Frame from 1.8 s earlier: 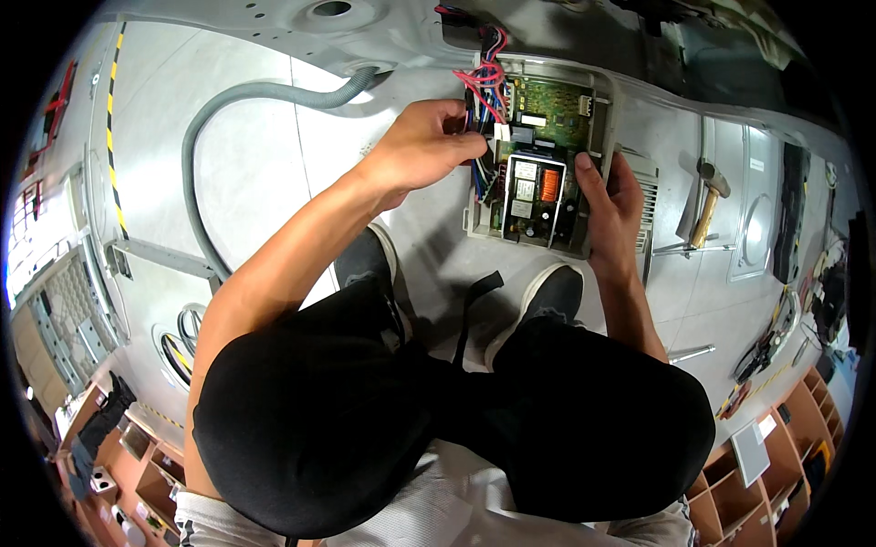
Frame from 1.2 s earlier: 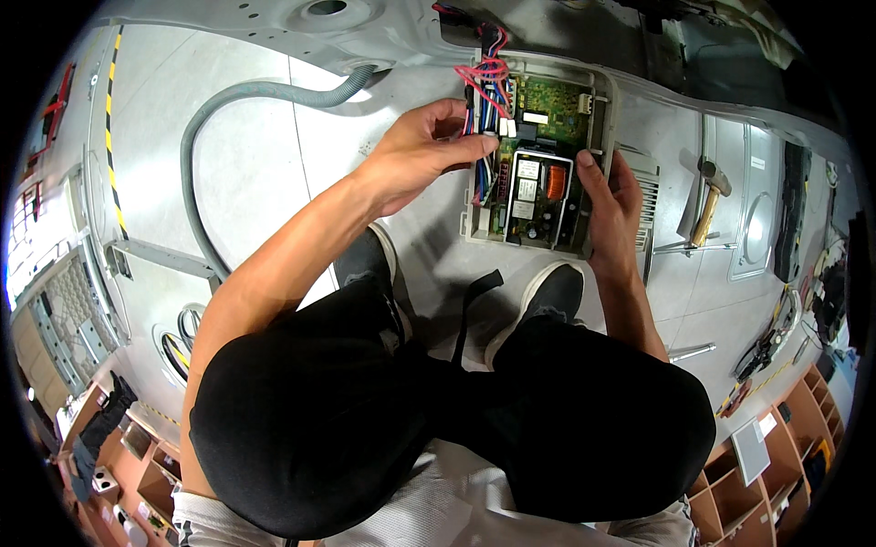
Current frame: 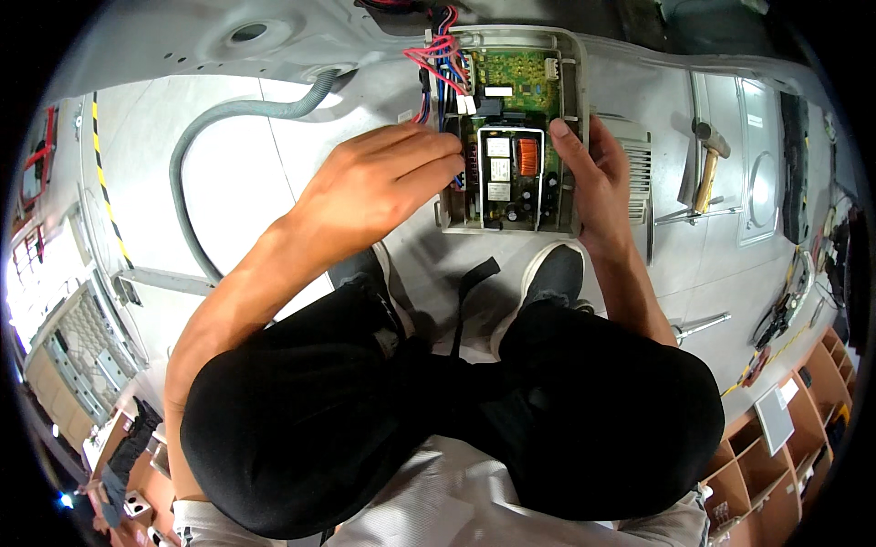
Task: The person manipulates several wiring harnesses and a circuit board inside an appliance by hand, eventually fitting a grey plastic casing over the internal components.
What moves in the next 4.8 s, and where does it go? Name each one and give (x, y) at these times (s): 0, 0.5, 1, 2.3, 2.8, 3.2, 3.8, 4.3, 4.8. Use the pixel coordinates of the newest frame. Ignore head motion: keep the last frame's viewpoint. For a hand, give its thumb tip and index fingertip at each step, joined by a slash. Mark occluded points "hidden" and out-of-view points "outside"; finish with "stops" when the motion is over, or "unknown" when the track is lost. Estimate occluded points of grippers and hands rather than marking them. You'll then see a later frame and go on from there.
left hand: (422, 181)/(450, 156) (421, 186)/(450, 162) (434, 181)/(436, 167) (448, 165)/(473, 140) (457, 171)/(472, 152) (460, 166)/(453, 131) (469, 165)/(453, 148) (472, 166)/(431, 121) (478, 163)/(464, 150)

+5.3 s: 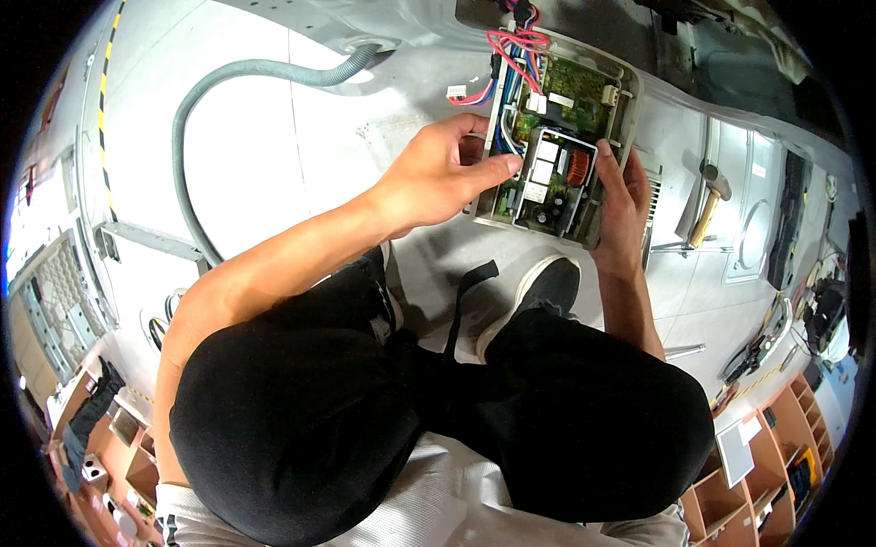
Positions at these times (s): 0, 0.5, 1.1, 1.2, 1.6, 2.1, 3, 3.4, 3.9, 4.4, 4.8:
grey plastic housing with circuit board: (557, 139) (555, 139) (555, 141) (555, 140) (549, 143) (551, 141) (551, 143) (543, 145) (538, 149) stops
multicoloured wiring harness with white connectors: (512, 68) (510, 67) (509, 68) (508, 66) (502, 58) (517, 68) (523, 73) (504, 73) (505, 80) (504, 75) (488, 118)
left hand: (515, 166)/(506, 145) (510, 117)/(510, 136) (458, 120)/(453, 85) (459, 114)/(456, 97) (431, 68)/(450, 49) (483, 141)/(518, 110) (472, 102)/(506, 94) (481, 64)/(476, 35) (498, 53)/(516, 29) (481, 56)/(510, 33) (528, 88)/(550, 82)
right hand: (603, 145)/(595, 136) (603, 148)/(596, 137) (599, 149)/(589, 138) (599, 148)/(589, 138) (596, 148)/(584, 136) (600, 143)/(584, 135) (595, 145)/(581, 141) (591, 144)/(577, 138) (586, 148)/(573, 142) (585, 148)/(576, 144) (578, 151)/(570, 144)

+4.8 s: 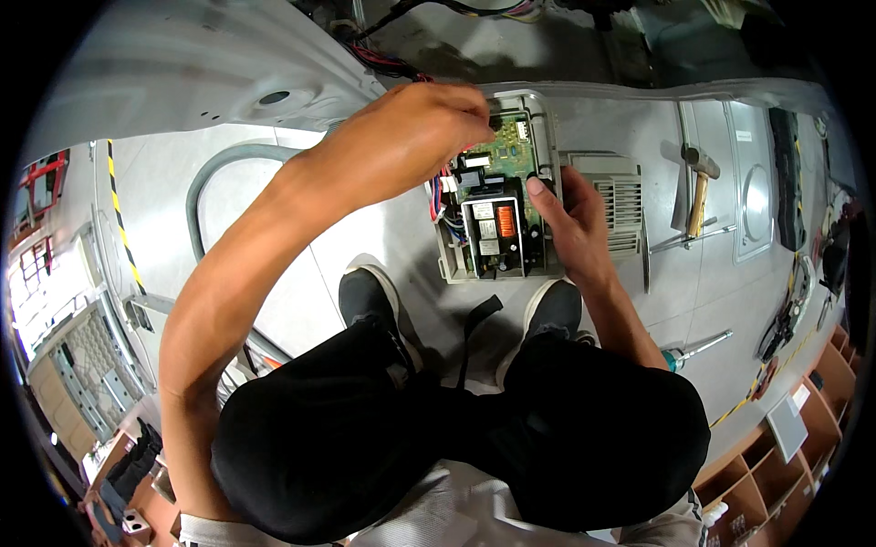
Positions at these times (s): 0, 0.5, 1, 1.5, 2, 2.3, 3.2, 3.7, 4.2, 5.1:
grey plastic housing with circuit board: (493, 189) (495, 188) (497, 187) (496, 189) (493, 189) (492, 189) (491, 190) (493, 186) (510, 176) (500, 178)
multicoloured wiring harness with white connectors: (439, 175) (441, 167) (447, 153) (449, 153) (463, 136) (463, 136) (462, 139) (461, 133) (473, 105) (465, 119)
left hand: (466, 139)/(485, 127) (428, 139)/(484, 140) (405, 155)/(464, 133) (435, 172)/(444, 153) (487, 127)/(481, 113) (491, 116)/(493, 104) (508, 125)/(500, 119) (516, 110)/(503, 121) (503, 119)/(513, 108) (472, 74)/(498, 92)

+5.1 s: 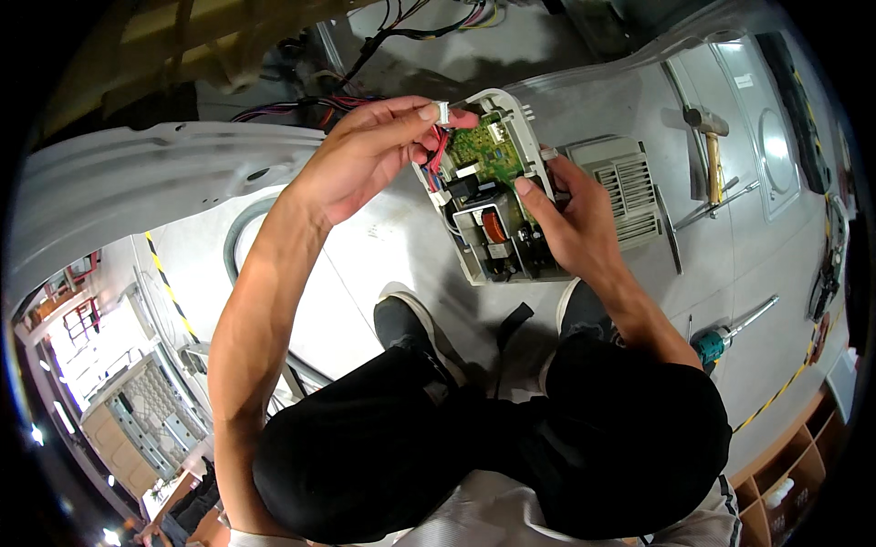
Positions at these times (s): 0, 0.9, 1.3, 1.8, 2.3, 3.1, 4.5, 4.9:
multicoloured wiring harness with white connectors: (435, 145) (436, 152) (439, 173) (441, 176) (441, 176) (431, 181) (442, 138) (441, 151)
left hand: (425, 103)/(460, 111) (446, 150)/(456, 134) (447, 154)/(458, 136) (438, 151)/(469, 125) (442, 154)/(478, 125) (439, 141)/(483, 121) (468, 142)/(470, 103) (459, 146)/(476, 93)
right hand: (524, 182)/(526, 159) (525, 182)/(526, 156) (521, 184)/(527, 169) (516, 181)/(528, 174) (516, 183)/(532, 181) (514, 181)/(524, 185) (511, 182)/(525, 180) (514, 186)/(522, 158)

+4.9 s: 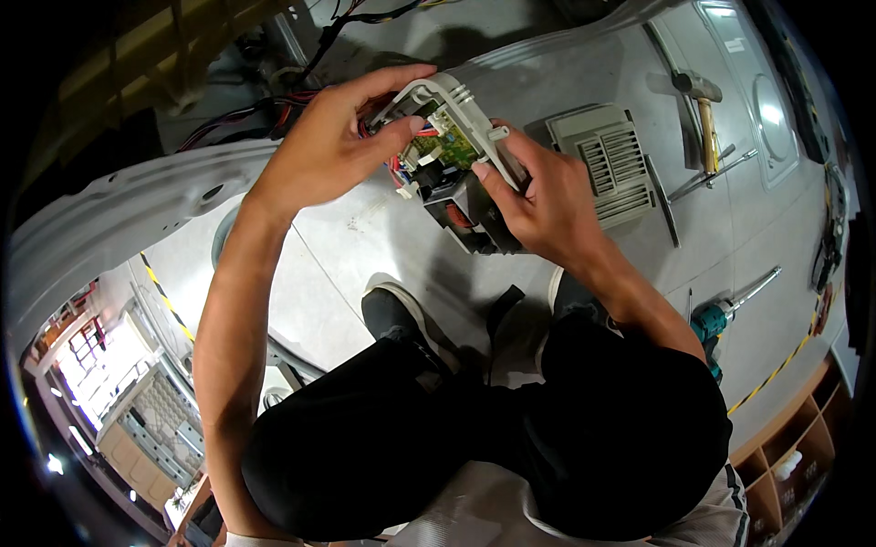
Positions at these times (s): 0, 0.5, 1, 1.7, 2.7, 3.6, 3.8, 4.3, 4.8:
grey plastic housing with circuit board: (454, 167) (454, 167) (451, 166) (454, 165) (476, 178) (470, 179) (476, 176) stops
left hand: (418, 133)/(433, 74) (431, 143)/(444, 72) (430, 145)/(439, 76) (449, 129)/(450, 77) (396, 163)/(395, 152) (398, 164)/(411, 141) (411, 174)/(414, 140) (385, 128)/(422, 130) (379, 112)/(408, 123)
right hand: (484, 169)/(490, 138) (483, 170)/(489, 135) (483, 168)/(489, 133) (484, 165)/(491, 137) (511, 156)/(500, 149) (510, 156)/(496, 151) (514, 154)/(499, 146) (521, 157)/(516, 143) (522, 158)/(520, 137)

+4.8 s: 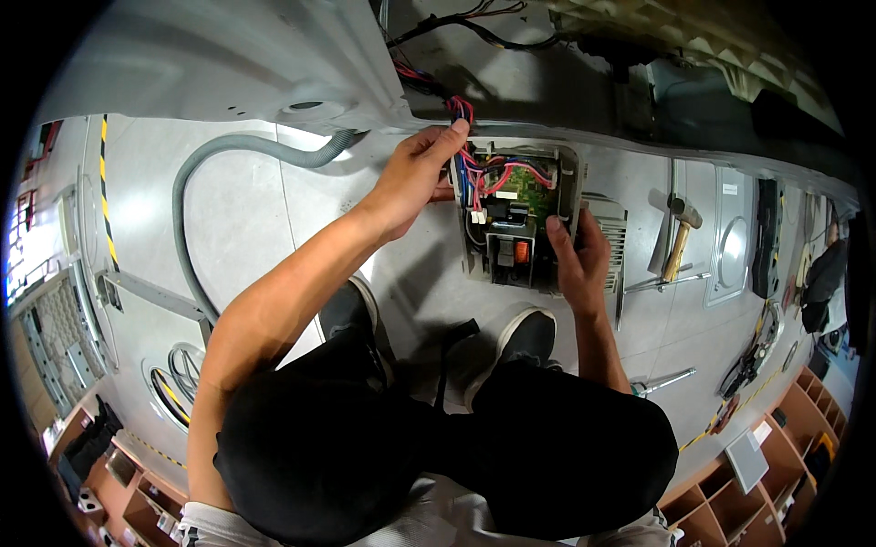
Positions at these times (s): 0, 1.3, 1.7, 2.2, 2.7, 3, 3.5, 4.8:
left hand: (461, 123)/(472, 145) (468, 134)/(469, 147) (472, 142)/(467, 147) (468, 189)/(475, 166) (462, 186)/(469, 161) (473, 168)/(469, 162) (470, 168)/(470, 163) (489, 159)/(464, 159)
right hand: (552, 220)/(552, 202) (555, 203)/(540, 195) (553, 205)/(541, 196) (555, 206)/(543, 198) (552, 206)/(542, 199) (547, 210)/(539, 201) (543, 209)/(535, 202) (533, 217)/(529, 203)

